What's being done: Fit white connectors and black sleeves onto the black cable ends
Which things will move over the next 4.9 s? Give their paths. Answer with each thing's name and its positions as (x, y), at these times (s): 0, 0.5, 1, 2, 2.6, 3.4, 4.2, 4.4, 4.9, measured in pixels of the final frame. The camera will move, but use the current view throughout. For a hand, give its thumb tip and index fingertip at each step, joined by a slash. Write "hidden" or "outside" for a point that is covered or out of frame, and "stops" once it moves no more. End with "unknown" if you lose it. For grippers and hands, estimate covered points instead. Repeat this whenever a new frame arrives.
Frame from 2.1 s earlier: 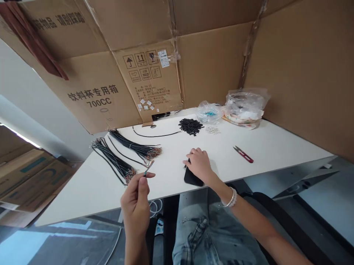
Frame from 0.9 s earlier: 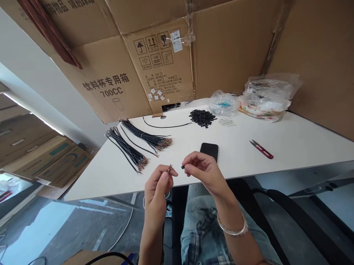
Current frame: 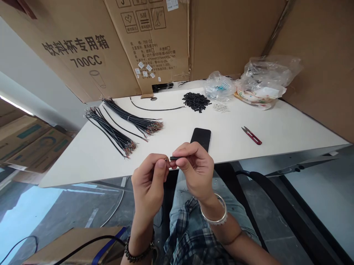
black cable with stripped wire ends: (167, 161) (167, 160) (167, 158) (158, 169) (159, 170) (159, 170) (169, 160) (163, 166) (159, 169)
small black sleeve: (174, 158) (171, 159) (170, 157) (171, 158) (173, 159) (173, 160) (169, 158) (166, 163) (163, 165)
left hand: (162, 160)/(171, 169) (162, 161)/(170, 169) (165, 160)/(171, 165) (166, 162)/(171, 163) (166, 162)/(172, 165) (168, 163)/(173, 168) (165, 160)/(173, 160) (156, 163)/(168, 156) (149, 163)/(162, 155)
right hand: (174, 161)/(174, 159) (174, 161)/(174, 159) (172, 162)/(174, 159) (175, 161)/(176, 158) (178, 160)/(177, 159) (179, 160)/(177, 159) (177, 155)/(169, 152) (174, 158)/(166, 158) (169, 164)/(166, 159)

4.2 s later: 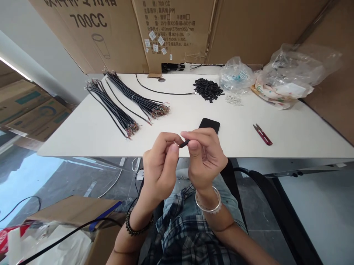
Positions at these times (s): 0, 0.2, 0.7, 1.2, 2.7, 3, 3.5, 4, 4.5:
black cable with stripped wire ends: (179, 146) (172, 152) (166, 154) (162, 156) (171, 153) (176, 151) (187, 145) (192, 139) (192, 139)
small black sleeve: (184, 144) (180, 148) (176, 149) (169, 152) (176, 146) (181, 143) (191, 138) (195, 136) (194, 136)
left hand: (173, 146)/(182, 146) (164, 148)/(177, 141) (156, 146)/(170, 139) (148, 146)/(167, 140) (163, 125)/(178, 131) (168, 141)/(166, 131) (188, 152)/(188, 135) (191, 143)/(190, 154) (191, 139)/(189, 153)
right hand: (191, 141)/(183, 136) (186, 145)/(178, 144) (179, 150)/(175, 145) (171, 151)/(171, 148) (177, 134)/(180, 140) (184, 129)/(185, 135) (197, 125)/(195, 133) (203, 124)/(199, 132) (198, 128)/(194, 135)

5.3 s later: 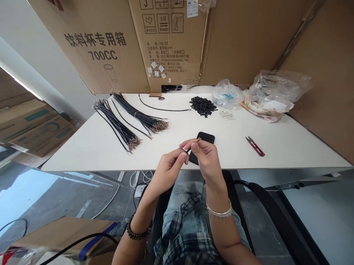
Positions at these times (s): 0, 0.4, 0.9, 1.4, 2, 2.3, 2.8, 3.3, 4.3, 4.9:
black cable with stripped wire ends: (188, 152) (185, 150) (189, 149) (186, 148) (183, 148) (176, 157) (173, 151) (171, 145) (175, 146) (156, 158)
small black sleeve: (189, 150) (190, 148) (191, 146) (187, 146) (183, 147) (178, 152) (174, 147) (171, 142) (176, 144) (156, 149)
red thread snips: (256, 146) (256, 146) (256, 146) (256, 146) (256, 146) (256, 146) (256, 146) (256, 146) (252, 143) (184, 140)
left hand: (186, 153)/(186, 166) (183, 152)/(183, 164) (187, 150)/(187, 164) (186, 150)/(186, 163) (183, 149)/(180, 163) (173, 144)/(181, 148) (159, 142)/(172, 149) (173, 145)/(176, 150) (177, 148)/(182, 148) (156, 146)/(163, 155)
right hand: (191, 142)/(184, 150) (184, 144)/(177, 151) (195, 139)/(189, 142) (191, 139)/(186, 145) (186, 141)/(181, 147) (180, 145)/(177, 150) (171, 152)/(171, 154) (181, 147)/(177, 149) (250, 141)/(253, 144) (185, 143)/(184, 139)

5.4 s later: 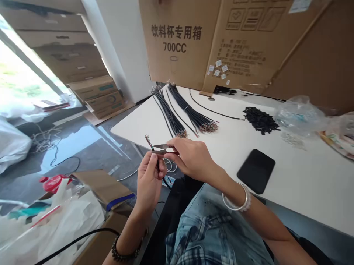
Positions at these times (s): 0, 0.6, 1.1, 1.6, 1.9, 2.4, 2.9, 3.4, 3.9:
black cable with stripped wire ends: (155, 158) (140, 171) (141, 173) (141, 176) (141, 177) (144, 187) (140, 190) (139, 198) (141, 198)
small black sleeve: (153, 149) (136, 161) (134, 162) (133, 164) (131, 165) (128, 167) (125, 169) (126, 176) (127, 177)
red thread snips: (166, 146) (140, 155) (137, 157) (136, 161) (139, 161) (137, 162) (149, 156) (130, 169) (132, 170)
left hand: (159, 153)/(160, 161) (142, 161)/(144, 170) (139, 163)/(145, 167) (137, 165)/(144, 174) (138, 165)/(143, 175) (136, 165)/(142, 175) (129, 170)/(136, 177) (127, 176)/(132, 189) (128, 177)/(132, 191)
right hand: (165, 153)/(168, 149) (144, 158)/(150, 154) (145, 158)/(150, 157) (140, 163)/(147, 160) (142, 163)/(147, 160) (142, 163)/(147, 160) (150, 158)/(153, 154) (137, 172)/(141, 166) (139, 172)/(143, 167)

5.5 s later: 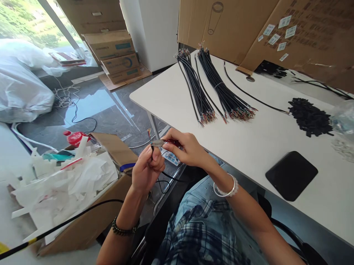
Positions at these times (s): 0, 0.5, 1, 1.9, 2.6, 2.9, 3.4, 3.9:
black cable with stripped wire ends: (163, 172) (155, 171) (156, 170) (162, 174) (164, 184) (165, 177) (154, 165) (148, 169)
small black sleeve: (152, 147) (142, 148) (144, 147) hidden (161, 150) (166, 163) (124, 133) (139, 144)
red thread snips: (166, 143) (156, 142) (153, 142) (163, 142) (181, 143) (186, 167) (203, 164) (154, 142)
left hand: (154, 148)/(154, 161) (142, 148)/(143, 159) (144, 146)/(145, 154) (158, 146)/(162, 153) (165, 154)/(169, 155) (167, 165)/(173, 170) (130, 140)/(142, 133) (146, 146)/(148, 149)
right hand: (162, 145)/(164, 144) (150, 145)/(154, 145) (151, 144)/(153, 144) (162, 144)/(166, 143) (177, 146)/(178, 143) (184, 169)/(183, 159) (195, 167)/(196, 155) (144, 148)/(151, 139)

